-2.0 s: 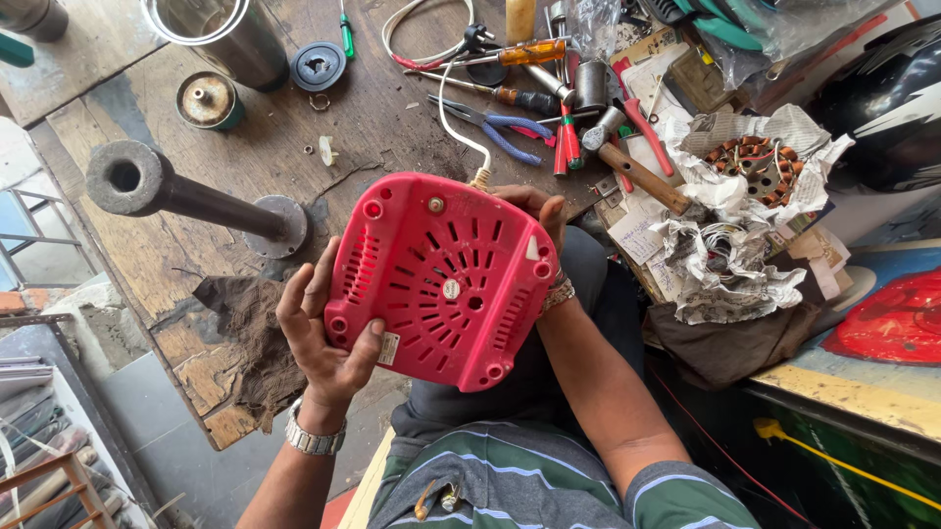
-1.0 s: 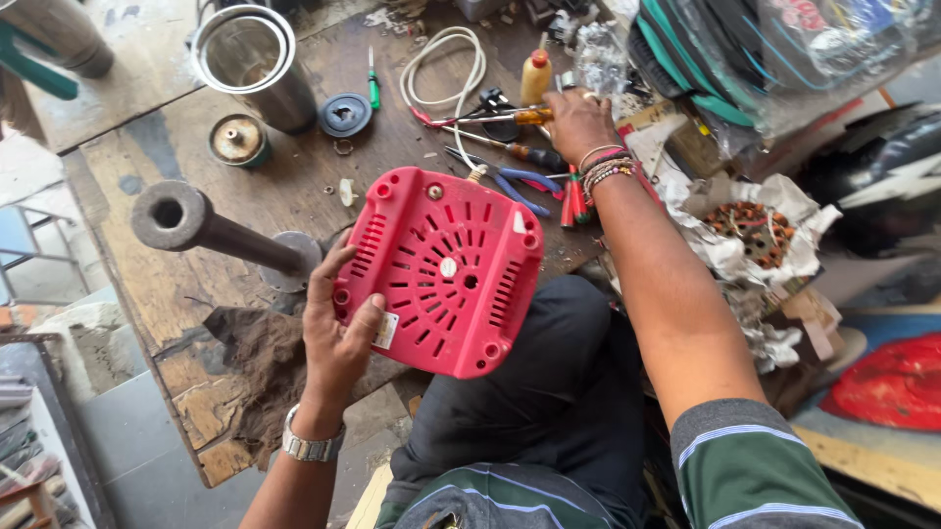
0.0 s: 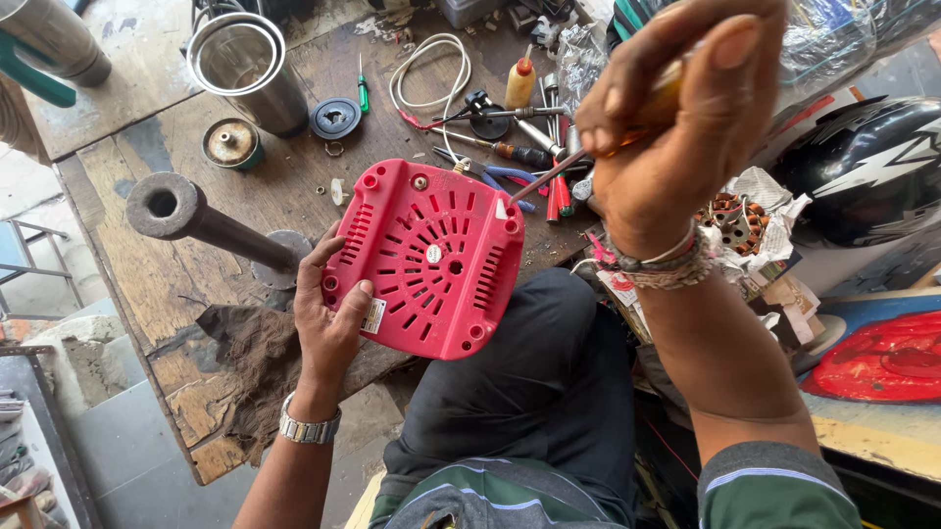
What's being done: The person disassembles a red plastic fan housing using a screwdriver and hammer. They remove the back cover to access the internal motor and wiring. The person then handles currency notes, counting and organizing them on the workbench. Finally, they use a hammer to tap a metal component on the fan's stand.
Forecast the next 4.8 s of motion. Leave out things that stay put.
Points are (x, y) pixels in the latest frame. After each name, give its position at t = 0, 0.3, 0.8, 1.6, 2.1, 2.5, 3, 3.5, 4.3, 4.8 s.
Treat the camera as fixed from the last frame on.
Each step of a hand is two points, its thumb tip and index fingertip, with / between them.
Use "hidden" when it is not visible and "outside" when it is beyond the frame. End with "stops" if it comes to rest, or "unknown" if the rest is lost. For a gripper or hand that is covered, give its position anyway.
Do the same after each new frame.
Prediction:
red plastic motor housing: (425, 260) (423, 260) (424, 260) (424, 257) (422, 255) (421, 256) (426, 252) (425, 251) (424, 253) (471, 235)
orange-handled screwdriver: (603, 144) (582, 155) (537, 147) (514, 172) (523, 166) (526, 165) (504, 148) (540, 142) (532, 151) (536, 66)
left hand: (368, 284)/(343, 241) (366, 284)/(343, 241) (367, 285)/(344, 241) (367, 282)/(343, 239) (365, 281)/(340, 237) (364, 280)/(342, 238) (367, 277)/(344, 235) (367, 277)/(344, 235) (366, 278)/(342, 237) (447, 288)/(380, 252)
right hand: (749, 45)/(664, 50) (690, 50)/(611, 58) (571, 7)/(533, 68) (520, 41)/(515, 76) (523, 46)/(520, 45) (524, 54)/(520, 41) (490, 181)/(497, 175) (513, 187)/(508, 167) (501, 185)/(502, 161) (513, 112)/(518, 101)

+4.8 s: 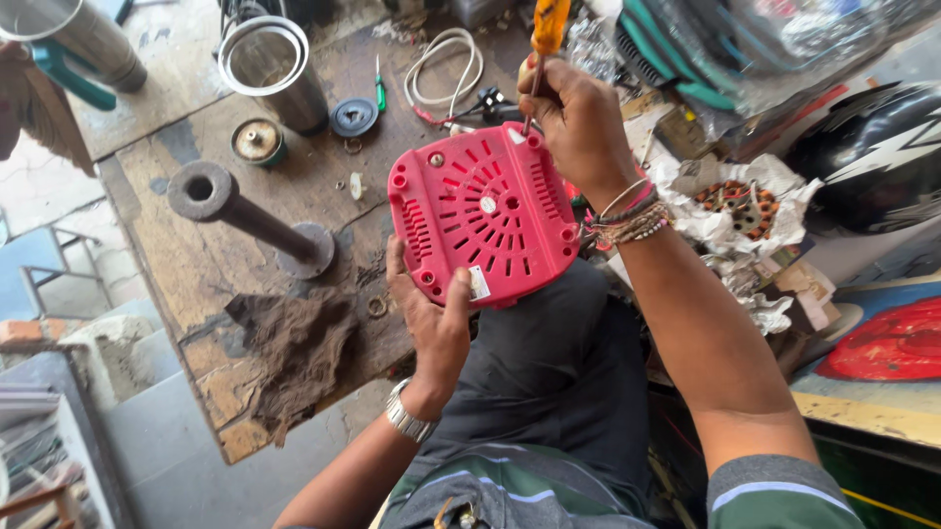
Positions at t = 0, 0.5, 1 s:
orange-handled screwdriver: (544, 47) (537, 18) (553, 21)
left hand: (459, 269)/(395, 234) (522, 125)/(535, 97) (495, 110)/(520, 96)
right hand: (523, 97)/(527, 86) (519, 73)/(527, 63) (515, 70)/(529, 58)

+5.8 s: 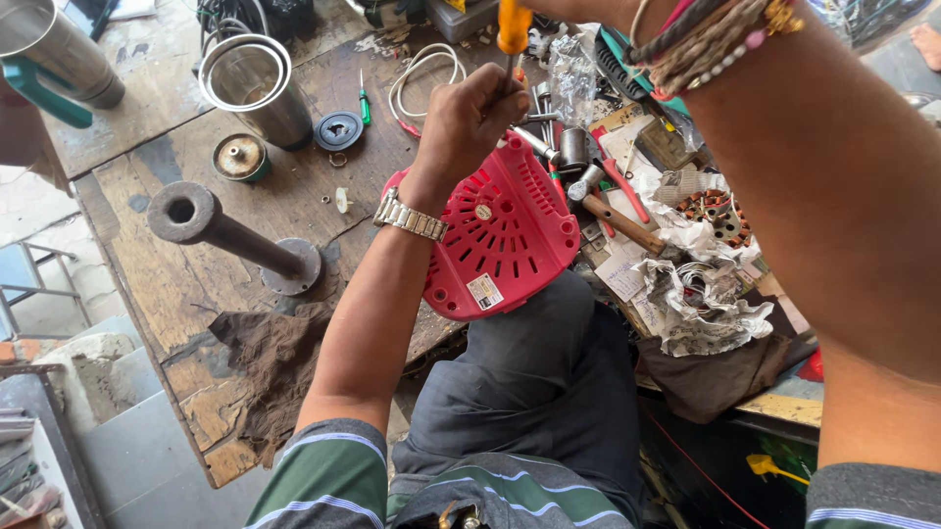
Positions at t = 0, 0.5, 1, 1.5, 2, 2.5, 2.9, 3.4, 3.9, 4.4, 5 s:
red plastic motor housing: (481, 225) (481, 225) (478, 227) (472, 234) (485, 217) (485, 215) (482, 212) (491, 217) (504, 207) stops
orange-handled screwdriver: (512, 47) (517, 49) (628, 42) (659, 170) (634, 184) (616, 165) (622, 166) (797, 73) hidden hidden hidden
left hand: (525, 95)/(514, 96) (535, 124)/(524, 104) (494, 165)/(529, 133) (515, 169)/(534, 145) (457, 319)/(458, 268) (448, 314)/(466, 270) (471, 319)/(478, 267) (478, 320)/(477, 274) (514, 389)/(523, 343) outside outside

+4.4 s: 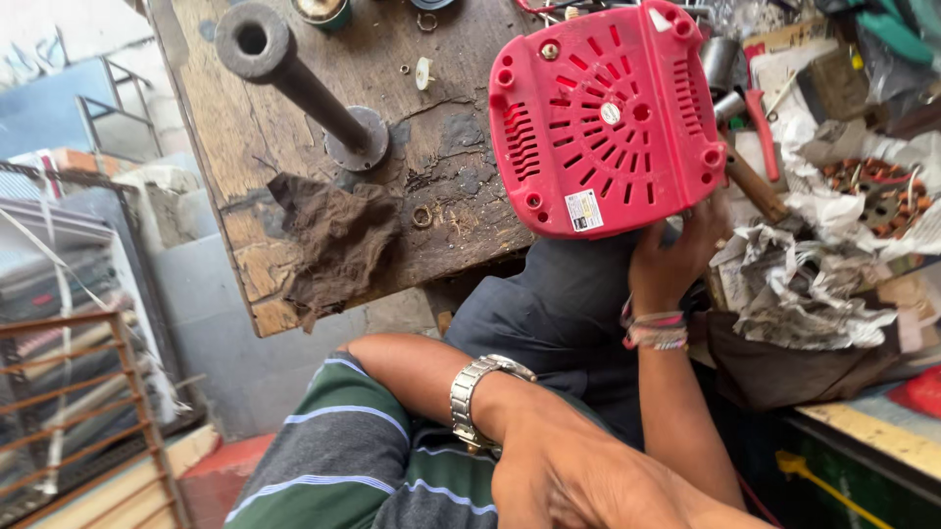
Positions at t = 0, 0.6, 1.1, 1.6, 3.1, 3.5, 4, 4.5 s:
red plastic motor housing: (606, 122) (613, 118) (611, 100) stops
single pale green banknote: outside outside outside outside (500, 231) (477, 231) (426, 183) (459, 159)
dirty brown rag: (335, 241) (335, 241) (335, 241) (340, 212) (309, 185) stops
left hand: outside outside (264, 138)/(279, 146) (295, 7)/outside (447, 212)/(438, 211) (421, 220)/(431, 210) (367, 191)/(376, 181) (403, 175)/(387, 144)
right hand: (656, 203)/(700, 180) (575, 233)/(594, 229) (538, 273)/(553, 280) (545, 265)/(561, 275) (487, 253)/(495, 244) (503, 235)/(506, 232) (510, 234)/(508, 219) (497, 241)/(492, 228)

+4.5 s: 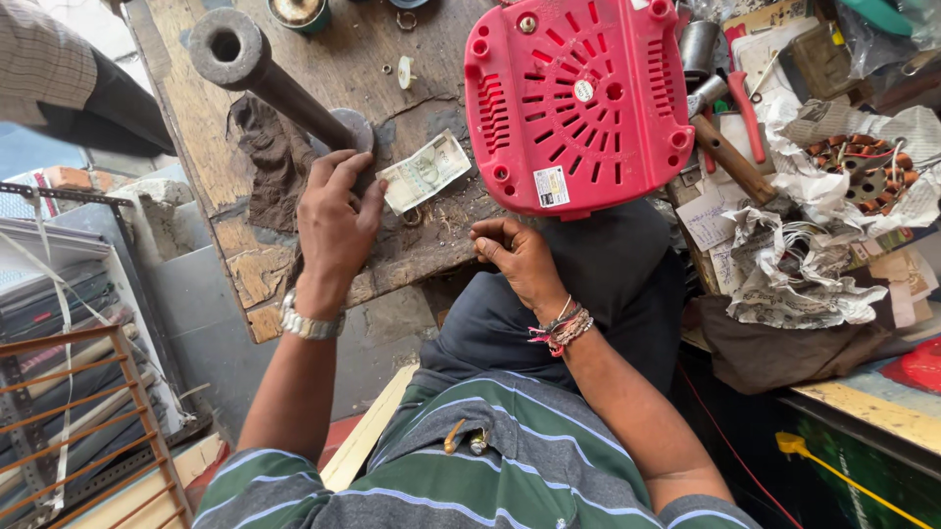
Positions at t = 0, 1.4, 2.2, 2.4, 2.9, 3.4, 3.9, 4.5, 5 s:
left hand: (382, 185)/(364, 156) (454, 420)/(444, 391) (452, 412)/(443, 395) (450, 418)/(439, 396) (458, 438)/(465, 412) (453, 416)/(438, 392) (415, 461)/(436, 448) (456, 413)/(445, 403) (453, 408)/(442, 392)
right hand: (481, 242)/(475, 231) (472, 254)/(466, 242) (498, 456)/(459, 447) (493, 467)/(464, 450) (489, 472)/(463, 451) (462, 440)/(464, 416) (511, 300)/(514, 303) (490, 295)/(497, 288) (490, 294)/(496, 287)

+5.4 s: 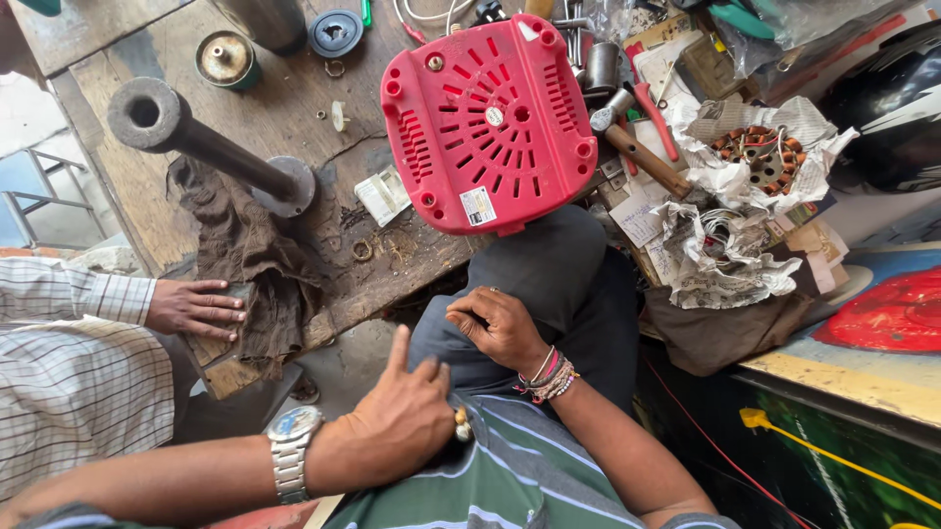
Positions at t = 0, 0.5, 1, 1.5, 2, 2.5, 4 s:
folded bundle of banknotes: hidden hidden (385, 302) (401, 258) (390, 264) (421, 277) (421, 316)
left hand: (439, 431)/(428, 411) (440, 440)/(429, 415) (382, 338)/(408, 318) (402, 266)/(409, 252) (379, 266)/(382, 250) (420, 276)/(425, 261) (422, 298)/(432, 290)
right hand: (448, 318)/(455, 310) (451, 320)/(457, 312) (456, 319)/(460, 312) (450, 267)/(444, 255) (460, 281)/(460, 275) (448, 281)/(449, 281) (426, 458)/(438, 445)

